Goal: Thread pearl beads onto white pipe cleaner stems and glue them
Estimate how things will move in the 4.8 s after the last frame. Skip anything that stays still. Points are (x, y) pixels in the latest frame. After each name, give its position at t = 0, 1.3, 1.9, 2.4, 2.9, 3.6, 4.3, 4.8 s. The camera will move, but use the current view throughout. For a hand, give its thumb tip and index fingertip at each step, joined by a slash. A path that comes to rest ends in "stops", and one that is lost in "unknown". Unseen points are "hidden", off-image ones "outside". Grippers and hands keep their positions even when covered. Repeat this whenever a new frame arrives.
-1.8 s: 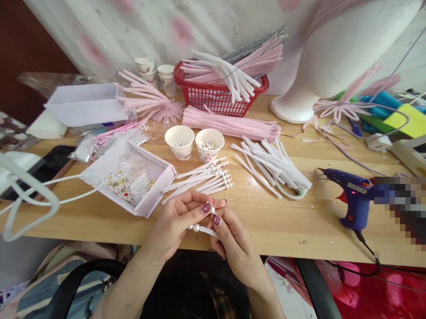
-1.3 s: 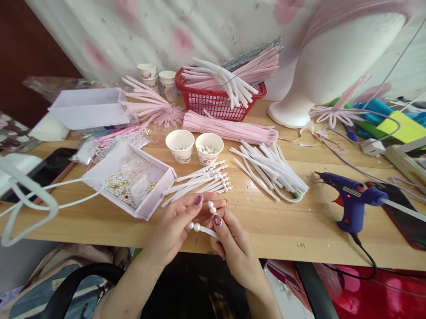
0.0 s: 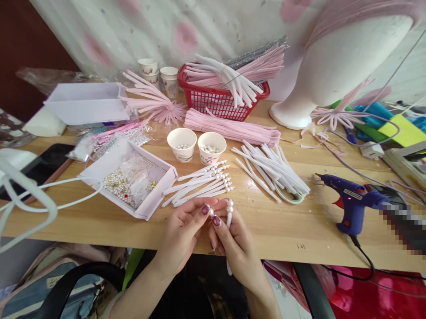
white pipe cleaner with pearl beads: (228, 227) (218, 218) (222, 211) (199, 242) (204, 229) (199, 224) (204, 207) (203, 213)
blue hot glue gun: (351, 198) (351, 198) (351, 198) (351, 198) (351, 198) (377, 197) (303, 237) (298, 237)
left hand: (214, 204)/(218, 202) (226, 205)/(225, 201) (230, 214)/(232, 203) (218, 206)/(211, 212) (221, 209)/(216, 215) (214, 216)/(211, 218) (210, 207)/(215, 205) (208, 211)/(216, 208)
right hand: (216, 215)/(205, 219) (212, 215)/(206, 230) (215, 218)/(214, 196) unknown

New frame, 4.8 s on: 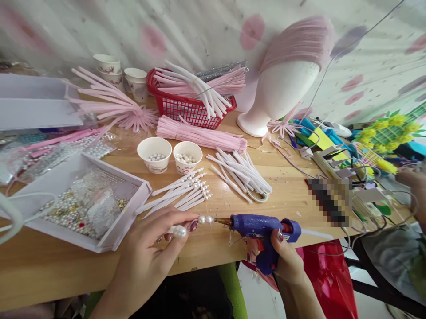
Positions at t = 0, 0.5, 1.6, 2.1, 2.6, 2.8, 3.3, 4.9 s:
white pipe cleaner with pearl beads: (183, 229) (172, 245) (152, 252) (153, 253) (151, 253) (152, 253) (157, 238) (43, 292)
blue hot glue gun: (268, 234) (264, 234) (263, 234) (265, 235) (264, 235) (264, 235) (268, 233) (291, 191)
left hand: (189, 224)/(197, 220) (190, 223)/(203, 222) (185, 224)/(195, 226) (186, 225)/(197, 226) (185, 226)/(196, 227) (185, 225)/(197, 226) (184, 219)/(190, 219) (90, 253)/(107, 254)

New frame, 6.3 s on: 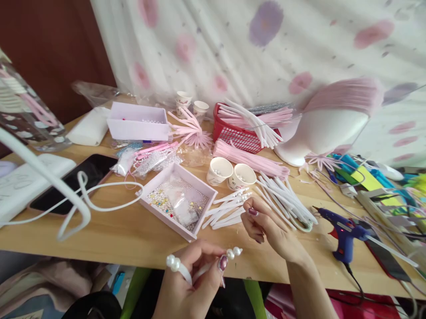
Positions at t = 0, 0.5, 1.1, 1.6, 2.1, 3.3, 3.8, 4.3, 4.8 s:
white pipe cleaner with pearl beads: (190, 275) (236, 260) (239, 257) (242, 262) (243, 261) (243, 259) (242, 255) (241, 257) (247, 244)
small pearl bead: hidden hidden (281, 242) (287, 248) (288, 248) (288, 247) (288, 247) (289, 250) hidden
left hand: (223, 254)/(225, 261) (261, 244)/(258, 249) (266, 249)/(261, 258) (271, 254)/(268, 269) (273, 253)/(269, 267) (273, 252)/(270, 259) (275, 252)/(272, 259) (274, 253)/(270, 262) (248, 221)/(246, 238)
right hand: (247, 206)/(251, 220) (267, 220)/(263, 232) (284, 232)/(276, 234) (290, 243)/(285, 243) (291, 245)/(285, 245) (291, 249)/(287, 245) (288, 240)/(285, 240) (286, 245)/(282, 243) (350, 250)/(371, 268)

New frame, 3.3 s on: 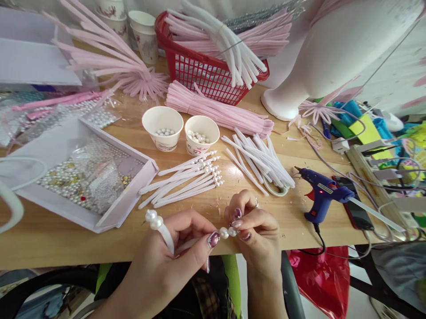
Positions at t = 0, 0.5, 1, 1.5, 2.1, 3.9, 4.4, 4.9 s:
white pipe cleaner with pearl beads: (173, 248) (173, 244) (172, 245) (188, 225) (180, 211) (162, 213) (160, 218) (161, 218)
blue hot glue gun: (323, 190) (323, 190) (323, 190) (323, 190) (341, 191) hidden (313, 297) (308, 292)
left hand: (219, 234)/(215, 242) (222, 235)/(216, 243) (221, 235)/(214, 246) (190, 197)/(194, 215) (177, 208)/(194, 220) (165, 219)/(198, 215) (164, 225)/(199, 220) (166, 225)/(201, 220)
right hand: (240, 233)/(236, 227) (240, 220)/(236, 219) (235, 226)/(232, 224) (325, 213)/(344, 230) (316, 184)/(319, 194) unknown

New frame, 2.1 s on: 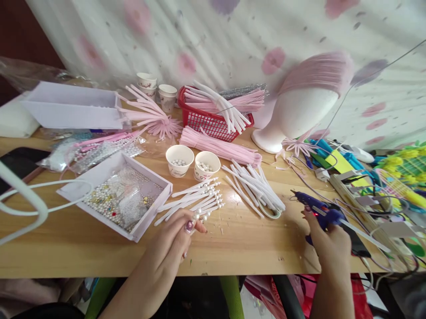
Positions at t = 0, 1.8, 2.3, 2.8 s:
white pipe cleaner with pearl beads: (192, 225) (181, 224) stops
blue hot glue gun: (323, 214) hidden (287, 275) (287, 277)
left hand: (191, 221)/(202, 234) (181, 229)/(208, 225) (182, 233)/(208, 230) (184, 233)/(210, 229)

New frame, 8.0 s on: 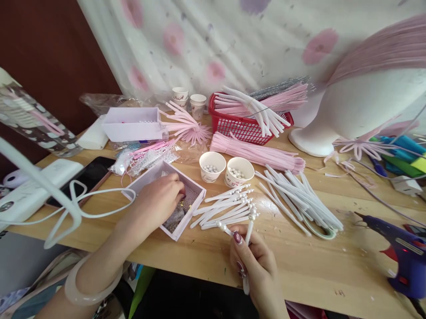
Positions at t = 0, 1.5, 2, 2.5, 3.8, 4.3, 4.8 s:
white pipe cleaner with pearl beads: (246, 246) outside outside outside (280, 296) (289, 300) (283, 268)
left hand: (179, 192)/(182, 201) (241, 232)/(249, 246) (242, 237)/(246, 250) (227, 232)/(241, 234) (252, 256)/(246, 256) (249, 275)/(269, 297) (277, 304)/(256, 304)
right hand: (236, 231)/(227, 239) (255, 274)/(263, 288) (254, 276)/(264, 290) (257, 273)/(266, 286) (264, 260)/(257, 272) (253, 256)/(251, 261) (272, 229)/(267, 238)

